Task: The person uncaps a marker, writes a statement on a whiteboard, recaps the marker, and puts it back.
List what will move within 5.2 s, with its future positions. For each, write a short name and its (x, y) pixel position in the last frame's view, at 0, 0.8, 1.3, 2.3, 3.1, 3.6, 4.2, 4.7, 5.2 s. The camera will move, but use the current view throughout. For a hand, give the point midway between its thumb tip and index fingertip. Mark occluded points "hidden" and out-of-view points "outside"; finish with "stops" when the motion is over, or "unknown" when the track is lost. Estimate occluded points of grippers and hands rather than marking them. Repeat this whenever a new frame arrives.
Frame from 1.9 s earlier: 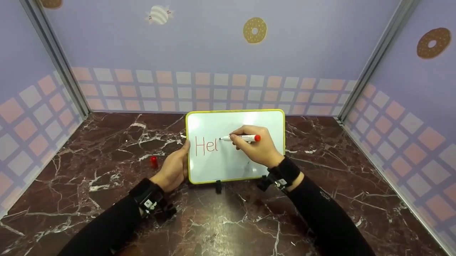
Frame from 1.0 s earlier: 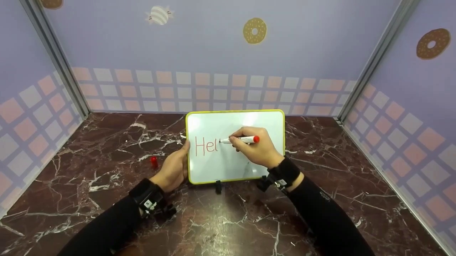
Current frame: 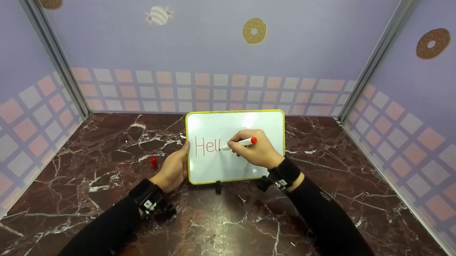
white marker with red end: (239, 144) (239, 145) (241, 143) (245, 141) (244, 141) (243, 142) (243, 140) (245, 138) (247, 138)
right hand: (227, 143) (227, 143) (229, 141) (233, 139) (232, 140) (231, 139) (230, 137) (232, 135) (236, 135)

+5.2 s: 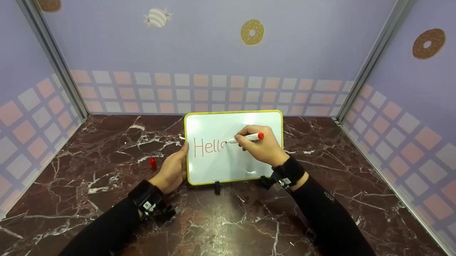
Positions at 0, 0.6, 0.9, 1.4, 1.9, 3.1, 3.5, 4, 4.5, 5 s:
white marker with red end: (245, 139) (246, 140) (244, 142) (243, 143) (242, 142) (250, 135) (258, 139) (257, 143) stops
right hand: (234, 136) (235, 138) (234, 139) (232, 140) (230, 140) (239, 132) (246, 135) (246, 139) stops

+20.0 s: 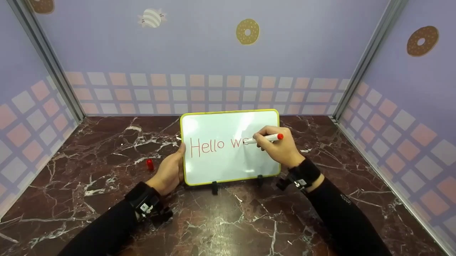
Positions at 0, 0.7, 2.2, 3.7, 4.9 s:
white marker with red end: (264, 139) (268, 135) (274, 141) (274, 143) (274, 145)
right hand: (253, 135) (258, 131) (263, 136) (262, 139) (264, 141)

